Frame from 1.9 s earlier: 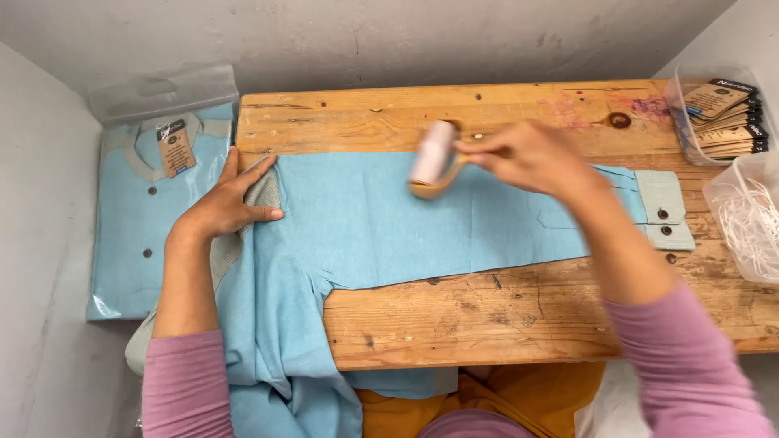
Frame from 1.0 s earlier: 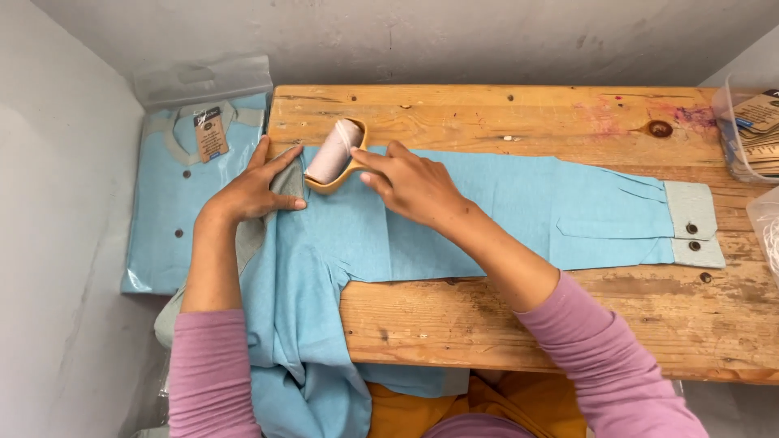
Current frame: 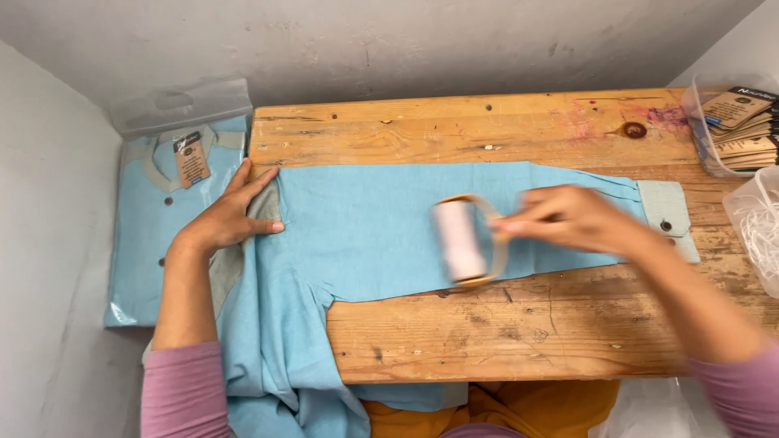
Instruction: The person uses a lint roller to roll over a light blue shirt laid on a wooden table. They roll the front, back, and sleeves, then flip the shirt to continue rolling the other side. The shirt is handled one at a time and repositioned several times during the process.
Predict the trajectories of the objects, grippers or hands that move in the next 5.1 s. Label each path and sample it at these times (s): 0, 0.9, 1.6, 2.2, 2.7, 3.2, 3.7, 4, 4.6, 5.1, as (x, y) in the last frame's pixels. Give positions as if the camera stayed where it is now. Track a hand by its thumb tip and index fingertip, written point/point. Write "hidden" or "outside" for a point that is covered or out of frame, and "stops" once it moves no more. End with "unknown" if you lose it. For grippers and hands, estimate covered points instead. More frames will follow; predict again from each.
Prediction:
lint roller with yellow handle: (472, 240) (648, 201) (677, 201) (306, 189) (340, 196) (491, 211) (351, 267) (561, 224) (586, 191) outside
light blue long-sleeved shirt with grey yoke and cuffs: (347, 262) (354, 257) (349, 258) (337, 262) (336, 262) (335, 260) (299, 252) (339, 255) stops
left hand: (281, 230)/(274, 167) (280, 228)/(275, 165) (275, 228)/(274, 164) (265, 231)/(261, 169) (265, 233)/(259, 169) (261, 229)/(259, 167) (263, 228)/(261, 167) (263, 226)/(261, 167) (265, 222)/(261, 166) (273, 224)/(237, 179)
right hand: (513, 233)/(492, 235) (669, 204)/(666, 224) (712, 204)/(696, 184) (354, 199)/(330, 188) (394, 199)/(371, 193) (548, 214)/(518, 205) (375, 255)/(354, 250) (603, 233)/(580, 220) (584, 240)/(573, 203) outside

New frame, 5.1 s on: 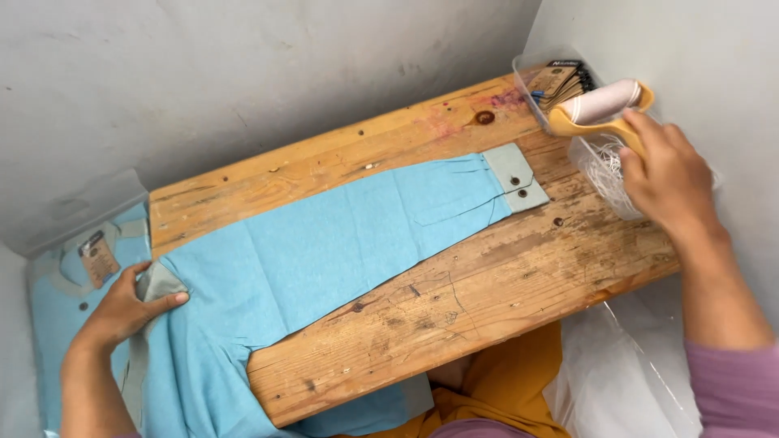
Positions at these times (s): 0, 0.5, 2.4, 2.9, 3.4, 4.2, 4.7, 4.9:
lint roller with yellow handle: (606, 111) (591, 101) stops
light blue long-sleeved shirt with grey yoke and cuffs: (268, 304) (338, 281) (395, 414) (536, 337) (492, 276) (469, 254) (492, 260) (488, 259)
left hand: (187, 295)/(146, 263) (213, 402)/(225, 395) (519, 389)/(510, 389) outside (104, 367)/(111, 344) (133, 308)/(113, 284) (145, 310)/(124, 294) (146, 304)/(122, 298)
right hand: (629, 154)/(629, 111) (561, 147)/(558, 115) (560, 403)/(538, 324) unknown

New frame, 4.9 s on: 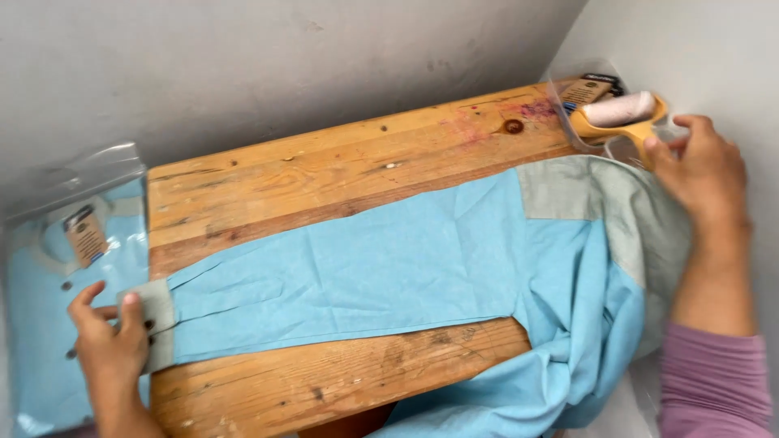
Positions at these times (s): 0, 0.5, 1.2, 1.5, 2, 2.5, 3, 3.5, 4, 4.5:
lint roller with yellow handle: (623, 119) (358, 268) (504, 269) (326, 265) (475, 217) (437, 220) (371, 310) (180, 314) (336, 277) (308, 264)
light blue long-sleeved shirt with grey yoke and cuffs: (493, 274) (486, 291) (461, 284) (465, 298) (471, 283) (477, 288) (471, 260) (463, 265) (477, 309) (472, 295)
left hand: (128, 298)/(100, 288) (121, 303)/(126, 314) (107, 303)/(103, 324) (104, 302)/(101, 324) (108, 307)/(100, 324) (106, 305)/(98, 329) (96, 319)/(95, 319) (88, 316)/(95, 313) (107, 310)/(108, 321) (107, 308)/(101, 326)
right hand: (646, 148)/(667, 127) (404, 267)/(383, 254) (545, 269)/(517, 254) (364, 269)/(340, 257) (506, 213)/(490, 202) (478, 221)/(458, 205) (427, 322)/(386, 302) (231, 317)/(199, 312) (373, 274)/(350, 260) (348, 261)/(334, 254)

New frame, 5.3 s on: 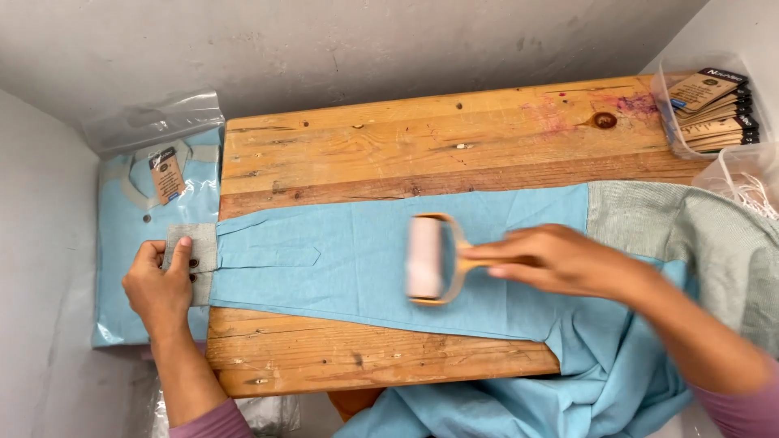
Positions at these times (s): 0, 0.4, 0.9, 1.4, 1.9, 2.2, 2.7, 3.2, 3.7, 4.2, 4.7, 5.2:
lint roller with yellow handle: (436, 258) (427, 289) (563, 280) (391, 226) (489, 276) (501, 300) (305, 272) (530, 260) (289, 236) (547, 224) (592, 229) (466, 301)
light blue long-sleeved shirt with grey yoke and cuffs: (529, 304) (536, 247) (512, 281) (526, 291) (536, 309) (542, 260) (527, 273) (489, 290) (530, 260) (531, 296) (531, 296) (528, 273)
left hand: (184, 238)/(175, 260) (184, 237)/(174, 260) (179, 239)/(170, 261) (168, 240)/(162, 262) (173, 241)/(162, 263) (169, 242)/(160, 263) (169, 240)/(163, 249) (163, 238)/(157, 260) (165, 239)/(157, 261) (161, 243)/(153, 262) (163, 243)/(154, 262) (157, 244)/(148, 263)
right hand: (497, 276)/(463, 255) (479, 305)/(445, 284) (618, 284)/(582, 266) (441, 230)/(424, 221) (560, 297)/(523, 271) (564, 309)/(525, 292) (353, 277)/(324, 263) (570, 258)/(542, 246) (334, 239)/(315, 228) (590, 224)/(574, 215) (642, 232)/(621, 218) (532, 319)/(494, 299)

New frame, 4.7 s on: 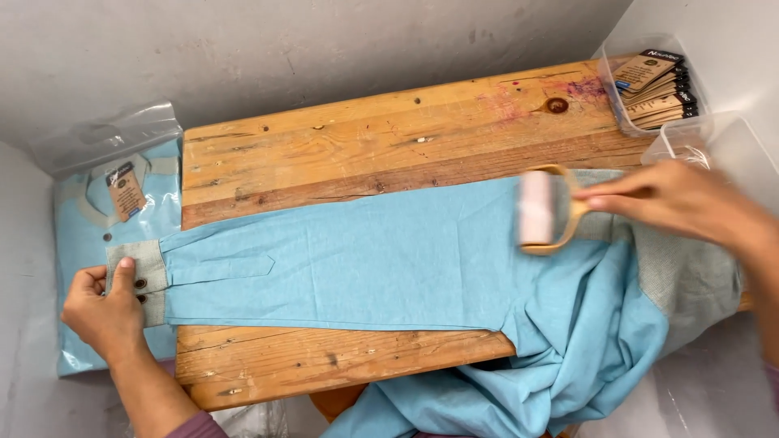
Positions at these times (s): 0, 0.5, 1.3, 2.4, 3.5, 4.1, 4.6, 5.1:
lint roller with yellow handle: (548, 209) (431, 289) (256, 288) (485, 218) (342, 273) (775, 154) (698, 109) (697, 104)
light blue long-sleeved shirt with grey yoke and cuffs: (499, 280) (494, 258) (484, 254) (482, 287) (489, 264) (490, 273) (489, 283) (486, 279)
left hand: (127, 260)/(118, 280) (120, 262)/(111, 281) (114, 261)/(107, 282) (111, 265)/(96, 282) (106, 261)/(88, 277) (272, 236)/(248, 210) (440, 208)/(432, 197) (407, 182)/(403, 189)
right hand: (591, 207)/(573, 196) (494, 301)/(458, 285) (302, 282)/(276, 278) (533, 218)/(509, 205) (391, 282)/(363, 268) outside (709, 155)/(727, 118) (750, 348)/(726, 324)

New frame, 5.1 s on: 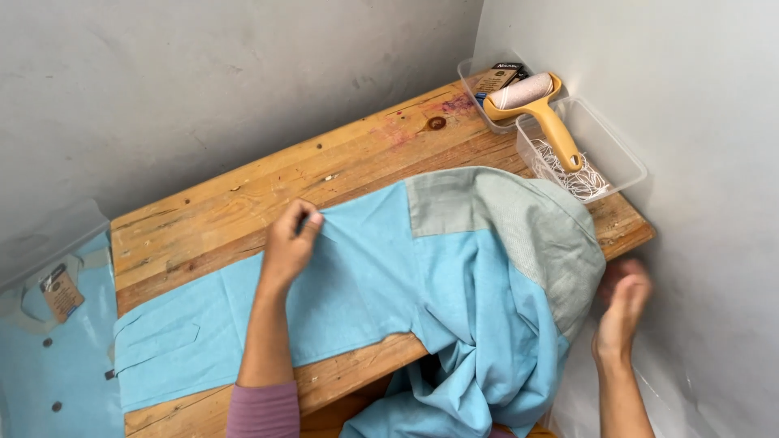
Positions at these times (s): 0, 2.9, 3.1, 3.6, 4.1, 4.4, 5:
lint roller with yellow handle: (527, 101) (527, 101) (527, 101) (527, 101) (339, 181) (217, 234) (357, 172)
light blue long-sleeved shirt with grey yoke and cuffs: (402, 280) (385, 292) (384, 294) (380, 281) (378, 276) (369, 277) (368, 285)
left hand: (316, 214)/(314, 221) outside/(136, 432) (225, 362)/(200, 327) (203, 287)/(188, 269) (175, 260)/(167, 255) (174, 261)/(164, 252) (194, 237)/(185, 239)

